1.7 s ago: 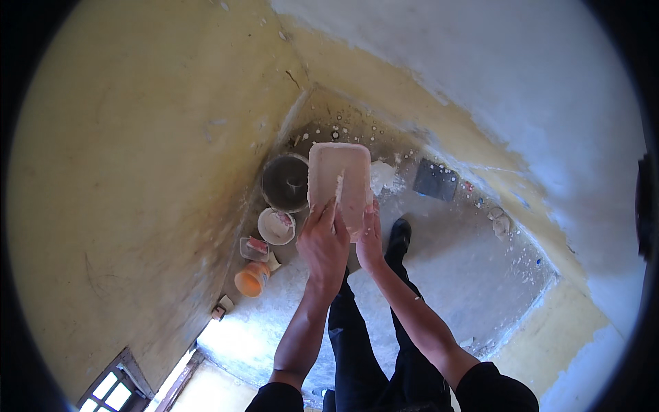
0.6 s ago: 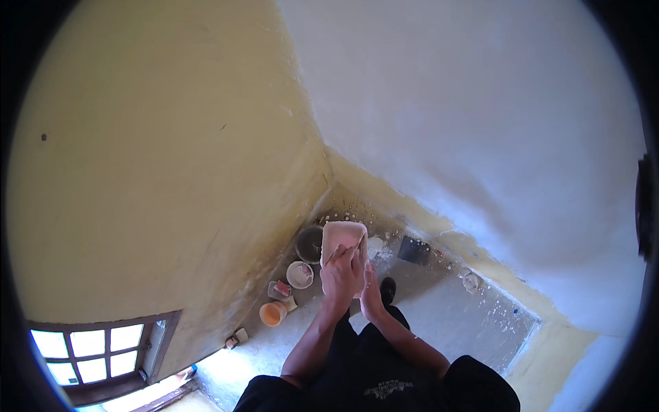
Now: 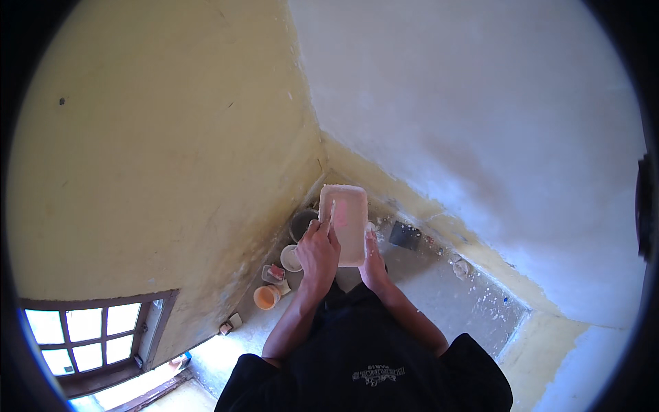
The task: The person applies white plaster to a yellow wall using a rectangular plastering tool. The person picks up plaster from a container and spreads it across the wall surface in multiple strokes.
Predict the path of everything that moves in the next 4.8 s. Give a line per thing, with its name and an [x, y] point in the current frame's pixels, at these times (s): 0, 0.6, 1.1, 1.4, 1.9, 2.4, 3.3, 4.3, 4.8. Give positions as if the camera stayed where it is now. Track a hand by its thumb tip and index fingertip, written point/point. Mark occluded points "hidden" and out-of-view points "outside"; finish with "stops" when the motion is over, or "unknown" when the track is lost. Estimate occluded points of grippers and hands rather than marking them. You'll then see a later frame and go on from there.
plaster-covered rectangular scraper: [332, 216] [347, 228] [335, 219] [342, 216] [344, 225] stops
left hand: [331, 228]/[329, 224] [342, 233]/[339, 233] [332, 227]/[329, 228] [343, 230]/[341, 228] [342, 233]/[341, 233] stops

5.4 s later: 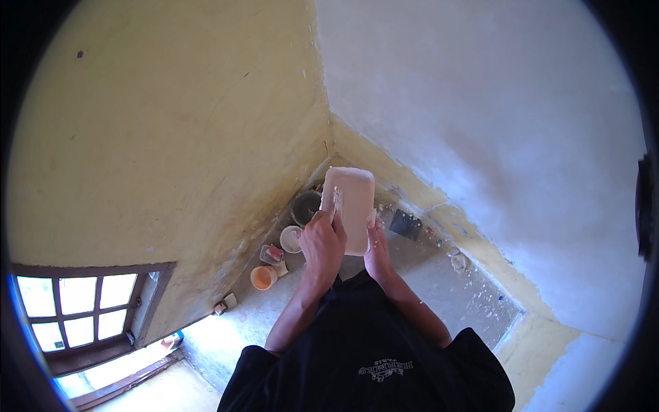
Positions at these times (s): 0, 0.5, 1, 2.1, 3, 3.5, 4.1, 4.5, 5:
left hand: [337, 216]/[334, 219] [342, 204]/[339, 207] [341, 204]/[337, 203] [334, 208]/[333, 209] [332, 202]/[329, 203] [338, 208]/[335, 210] [335, 206]/[332, 207] [345, 212]/[343, 209] [344, 213]/[341, 212]
right hand: [371, 222]/[364, 210] [371, 222]/[363, 209] [373, 223]/[367, 208] [363, 226]/[373, 208] [356, 228]/[364, 209] [362, 224]/[365, 210] [365, 226]/[365, 212] stops

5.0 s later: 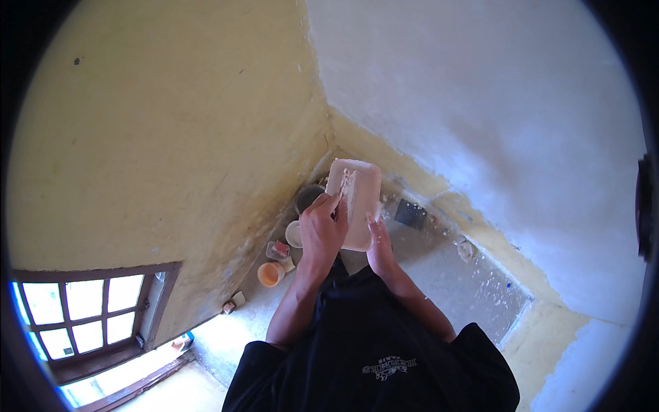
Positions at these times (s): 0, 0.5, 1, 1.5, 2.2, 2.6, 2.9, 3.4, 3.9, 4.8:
pink rectangular plaster tub: [353, 204] [354, 205] [353, 207] [375, 204] [413, 201] [412, 184] [403, 163] [402, 157] [434, 190] [472, 229]
plaster-covered rectangular scraper: [347, 191] [329, 189] [343, 188] [369, 184] [422, 187] [418, 167] [398, 155] [379, 134] outside outside
left hand: [345, 203]/[342, 201] [333, 202]/[330, 204] [346, 201]/[344, 201] [368, 198]/[365, 197] [418, 199]/[415, 199] [413, 178]/[409, 179] [388, 151]/[384, 153] [363, 134]/[370, 133] outside [520, 25]/[521, 1]
right hand: [370, 218]/[366, 208] [367, 220]/[364, 207] [367, 220]/[368, 207] [392, 215]/[387, 204] [428, 214]/[425, 205] [426, 198]/[423, 190] [417, 174]/[414, 170] [415, 169]/[410, 166] [444, 203]/[441, 200] [481, 242]/[474, 232]

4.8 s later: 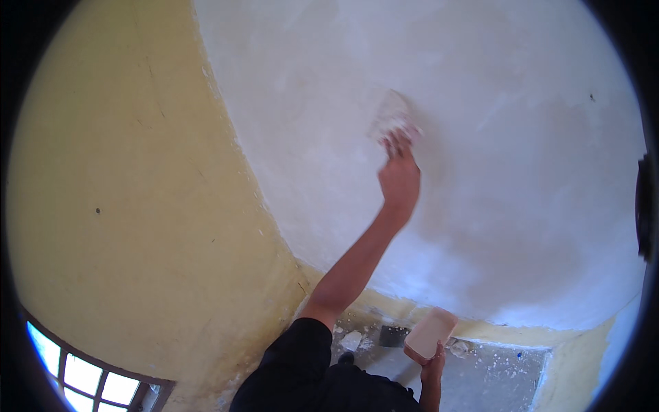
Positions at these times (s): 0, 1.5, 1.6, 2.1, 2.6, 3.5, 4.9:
pink rectangular plaster tub: [430, 335] [445, 331] [440, 330] [437, 328] [438, 325] [449, 318] [457, 325]
plaster-covered rectangular scraper: [394, 119] [452, 289] [443, 317] [438, 312] [427, 318] [393, 89] [447, 47]
left hand: [402, 155]/[397, 131] [443, 291]/[440, 289] [437, 316]/[433, 314] [433, 324]/[428, 321] [418, 314]/[420, 311] [403, 113]/[400, 89] [458, 86]/[458, 61]
right hand: [441, 342]/[434, 336] [455, 342]/[452, 337] [450, 341]/[448, 335] [441, 339]/[445, 333] [447, 335]/[445, 332] [461, 322]/[456, 321] [470, 329]/[460, 327]

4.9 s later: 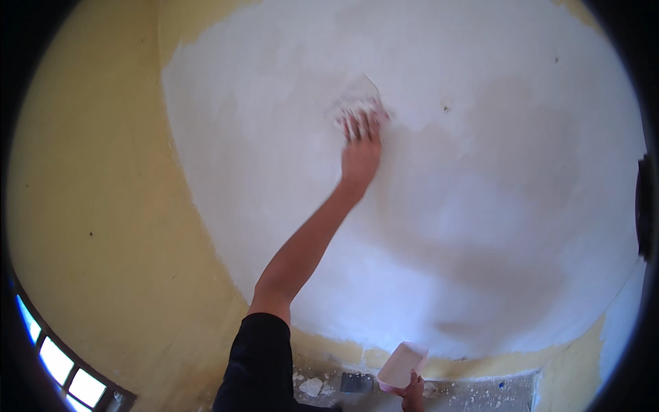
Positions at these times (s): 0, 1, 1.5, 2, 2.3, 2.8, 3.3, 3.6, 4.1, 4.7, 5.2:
pink rectangular plaster tub: [402, 367] [409, 370] [404, 368] [408, 367] [406, 367] [408, 366] [388, 357] [384, 357] [390, 355] [396, 363] [402, 363]
plaster-covered rectangular scraper: [358, 104] [385, 164] [316, 170] [257, 184] [286, 143] [402, 292] [387, 349] [381, 355] [371, 352] [301, 169] [291, 211]
left hand: [370, 139]/[368, 116] [395, 201]/[394, 171] [323, 199]/[322, 178] [265, 190]/[254, 181] [295, 167]/[288, 152] [390, 308]/[392, 296] [383, 363]/[379, 359] [374, 356]/[370, 356] [357, 354]/[363, 347] [307, 199]/[301, 178] [300, 224]/[290, 209]
right hand: [415, 370]/[407, 369] [423, 374]/[416, 373] [419, 372]/[411, 371] [422, 370]/[417, 369] [419, 370]/[416, 368] [419, 374]/[418, 371] [395, 366]/[399, 361] [396, 365]/[398, 362] [406, 363]/[400, 358] [409, 368]/[403, 363] [417, 369]/[407, 365]

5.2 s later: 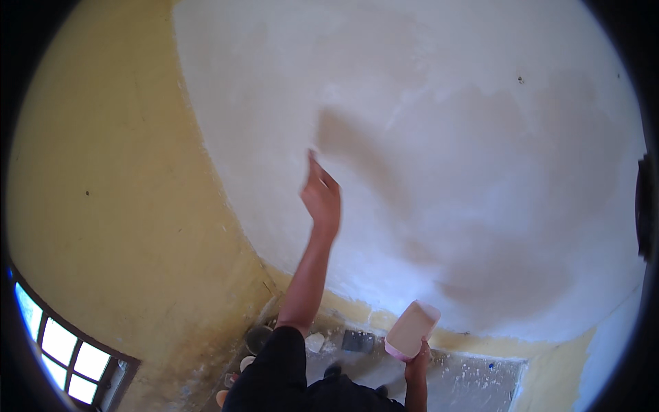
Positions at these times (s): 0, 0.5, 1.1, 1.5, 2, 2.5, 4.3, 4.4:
pink rectangular plaster tub: [412, 331] [414, 333] [412, 334] [415, 333] [417, 336] [422, 338] [404, 319] [404, 319]
plaster-covered rectangular scraper: [312, 156] [389, 114] [325, 136] [346, 215] [356, 132] [325, 112] [398, 312] [398, 313]
left hand: [320, 170]/[310, 154] [399, 153]/[397, 122] [334, 166]/[331, 144] [346, 231]/[345, 214] [367, 164]/[360, 140] [329, 134]/[319, 110] [392, 315]/[393, 311] [393, 315]/[393, 312]

